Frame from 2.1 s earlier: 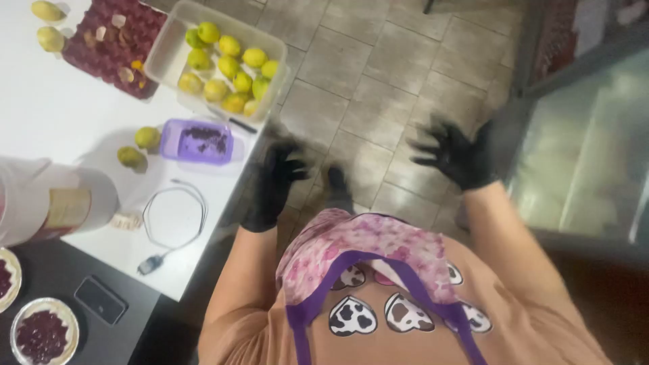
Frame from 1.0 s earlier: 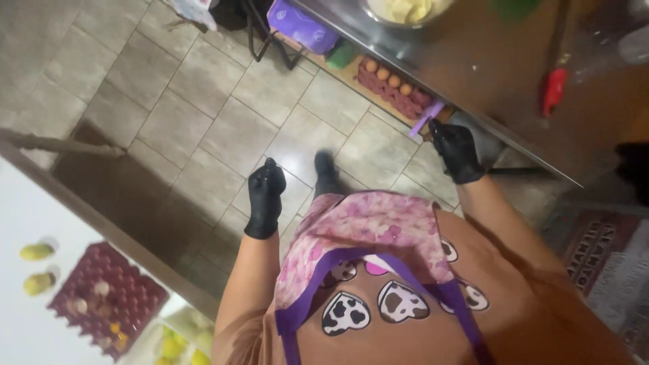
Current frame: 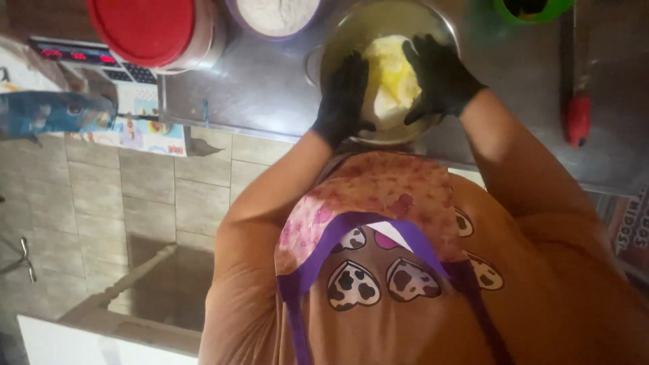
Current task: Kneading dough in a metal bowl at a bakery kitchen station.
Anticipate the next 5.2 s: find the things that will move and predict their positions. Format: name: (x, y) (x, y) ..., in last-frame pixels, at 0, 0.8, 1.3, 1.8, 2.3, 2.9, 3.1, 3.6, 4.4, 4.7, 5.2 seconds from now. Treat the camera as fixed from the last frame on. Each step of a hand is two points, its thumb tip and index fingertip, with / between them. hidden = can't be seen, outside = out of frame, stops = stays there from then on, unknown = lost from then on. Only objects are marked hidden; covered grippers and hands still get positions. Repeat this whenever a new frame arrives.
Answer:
metal mixing bowl: (389, 73) (389, 73) (380, 89) (373, 85) (372, 83) (383, 78) stops
pale yellow butter dough: (391, 77) (359, 104) (366, 101) (354, 98) (351, 97) (365, 103) (378, 103) (389, 97) (387, 107) (388, 98) (395, 88)
left hand: (374, 103)/(368, 62) (336, 93)/(344, 66) (322, 77)/(317, 47) (310, 94)/(298, 57) (316, 91)/(297, 55) (348, 107)/(359, 60) (358, 83)/(361, 59) (373, 73)/(363, 64) (365, 85)/(368, 72) (372, 103)/(370, 77) (370, 86)/(373, 59)
right hand: (413, 115)/(408, 45) (368, 126)/(354, 68) (360, 110)/(345, 84) (370, 106)/(372, 48) (369, 97)/(363, 76) (372, 121)/(378, 58) (376, 119)/(376, 64) (378, 84)/(380, 65) (378, 122)/(382, 55) (371, 105)/(377, 78) (381, 93)/(380, 65)

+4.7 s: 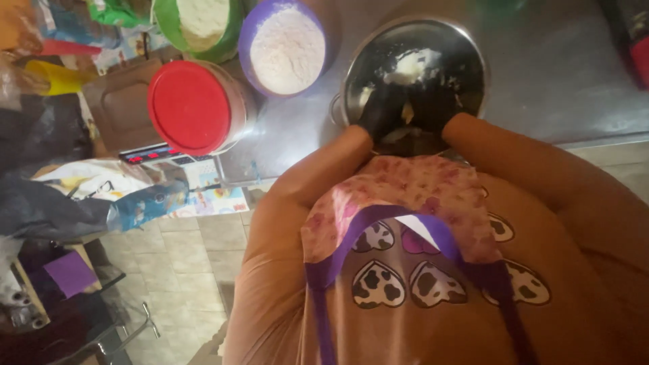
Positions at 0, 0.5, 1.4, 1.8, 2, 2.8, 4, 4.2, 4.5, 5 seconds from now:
metal mixing bowl: (414, 88) (414, 88) (414, 88) (414, 88) (414, 88) (414, 88) (414, 88) (392, 83) stops
pale yellow butter dough: (408, 109) (403, 92) (405, 122) (405, 111) (407, 91) (396, 116) (396, 91) (394, 95) (393, 87) (398, 96)
left hand: (412, 116)/(407, 90) (397, 100)/(395, 74) (392, 126)/(401, 91) (394, 104)/(397, 84) (390, 89)/(398, 63) (385, 96)/(400, 94) (392, 95)/(397, 82) (387, 89)/(375, 58) (416, 114)/(423, 67) (426, 91)/(431, 72)
right hand: (404, 118)/(409, 91) (408, 105)/(404, 78) (415, 100)/(404, 82) (408, 89)/(400, 68) (419, 88)/(406, 61) (411, 112)/(397, 73) (413, 84)/(424, 71) (447, 63)/(456, 38) stops

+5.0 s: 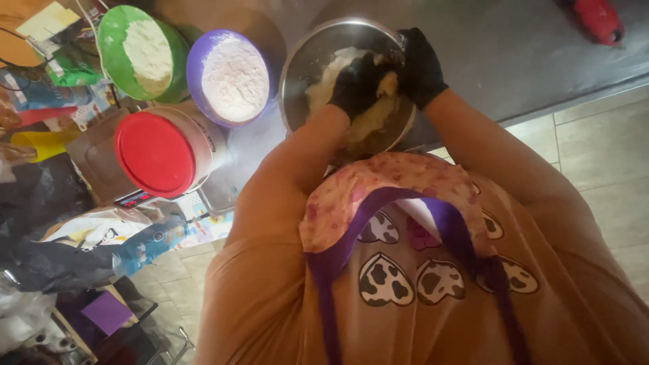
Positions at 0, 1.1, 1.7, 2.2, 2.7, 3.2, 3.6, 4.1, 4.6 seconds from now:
metal mixing bowl: (348, 88) (363, 78) (355, 70) (364, 77) (375, 67) (362, 69) (374, 70) (386, 67) (383, 69)
pale yellow butter dough: (359, 93) (364, 90) (367, 93) (363, 81) (365, 82) (365, 89) (367, 68) (372, 82) (383, 79)
left hand: (385, 83)/(387, 63) (377, 138)/(396, 109) (385, 93)/(386, 63) (360, 113)/(372, 101) (393, 130)/(411, 113) (395, 79)/(392, 55) (367, 117)/(382, 101) (396, 111)/(416, 89) (398, 71)/(396, 37)
right hand: (395, 56)/(398, 30) (405, 46)/(408, 28) (406, 51)/(407, 28) (417, 50)/(417, 25) (414, 46)/(416, 27) (408, 50)/(411, 27) (425, 40)/(432, 17) (422, 44)/(424, 21) (429, 41)/(433, 18)

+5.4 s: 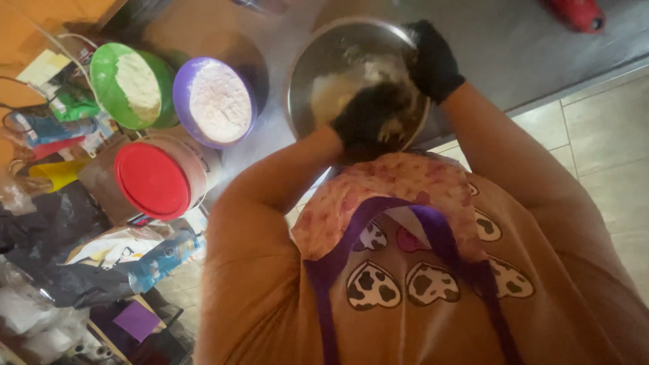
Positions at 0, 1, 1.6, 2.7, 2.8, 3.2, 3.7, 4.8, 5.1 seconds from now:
pale yellow butter dough: (357, 93) (359, 91) (353, 96) (369, 85) (372, 90) (364, 100) (374, 83) (353, 103) (360, 94)
left hand: (392, 116)/(404, 97) (358, 138)/(368, 117) (378, 145)/(393, 132) (348, 98)/(360, 98) (376, 92)/(359, 49) (394, 142)/(412, 123) (375, 86)/(371, 55) (370, 149)/(387, 135) (386, 85)/(386, 67)
right hand: (410, 57)/(406, 27) (405, 51)/(405, 33) (405, 60)/(402, 31) (411, 45)/(408, 22) (409, 42)/(406, 21) (403, 60)/(392, 32) (417, 56)/(415, 34) (400, 59)/(398, 33) (402, 56)/(400, 32)

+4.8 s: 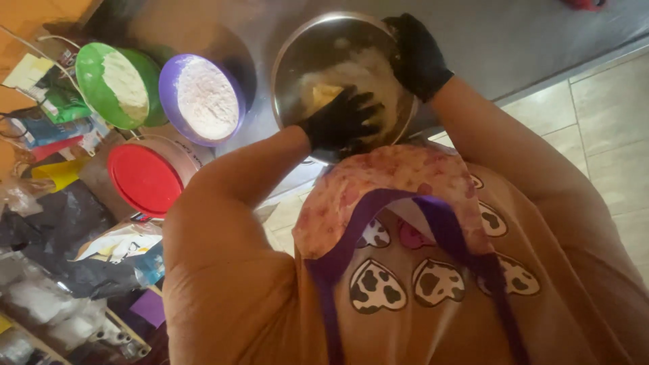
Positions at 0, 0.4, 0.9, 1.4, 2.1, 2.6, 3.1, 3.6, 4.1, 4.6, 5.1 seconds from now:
metal mixing bowl: (345, 87) (343, 84) (348, 90) (344, 91) (362, 81) (359, 90) (359, 84) (358, 87) (359, 86) (355, 86) (359, 90)
pale yellow butter dough: (343, 97) (351, 87) (361, 90) (337, 101) (357, 76) (363, 100) (363, 89) (360, 88) (358, 94) (355, 85) (362, 91)
left hand: (363, 144)/(379, 129) (377, 76)/(376, 57) (345, 102)/(359, 94) (375, 144)/(390, 122) (343, 127)/(352, 104) (386, 130)/(403, 113) (391, 90)/(395, 63) (367, 143)/(376, 129) (392, 121)/(400, 107) (391, 75)/(390, 52) (359, 147)/(361, 130)
right hand: (390, 49)/(386, 22) (391, 46)/(388, 20) (394, 44)/(388, 26) (391, 53)/(385, 25) (402, 36)/(399, 14) (395, 42)/(386, 28) (398, 44)/(389, 20) (406, 41)/(401, 15) (405, 41)/(401, 15) (401, 44)/(397, 20) (407, 48)/(397, 22)

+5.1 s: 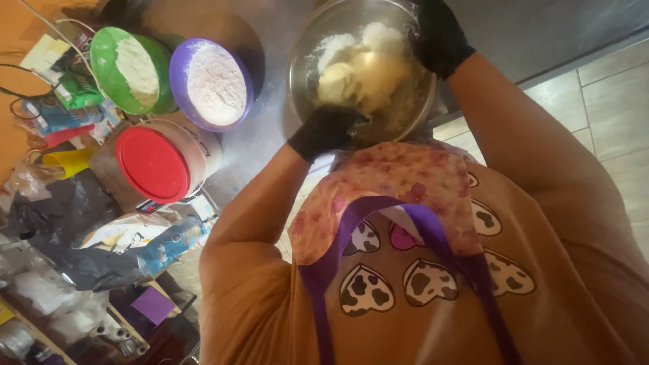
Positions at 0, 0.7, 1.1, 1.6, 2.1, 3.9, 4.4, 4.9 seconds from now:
pale yellow butter dough: (365, 73) (371, 83) (369, 75) (370, 58) (367, 80) (360, 81) (363, 56) (371, 74)
left hand: (361, 130)/(363, 113) (394, 108)/(399, 87) (387, 85)/(388, 54) (369, 92)/(368, 50) (399, 74)/(399, 55) (394, 71)/(395, 62) (361, 88)/(375, 73) (397, 112)/(414, 87)
right hand: (410, 28)/(401, 0) (413, 22)/outside (404, 25)/outside (410, 23)/outside (408, 16)/outside (397, 25)/outside (404, 12)/outside (408, 15)/outside

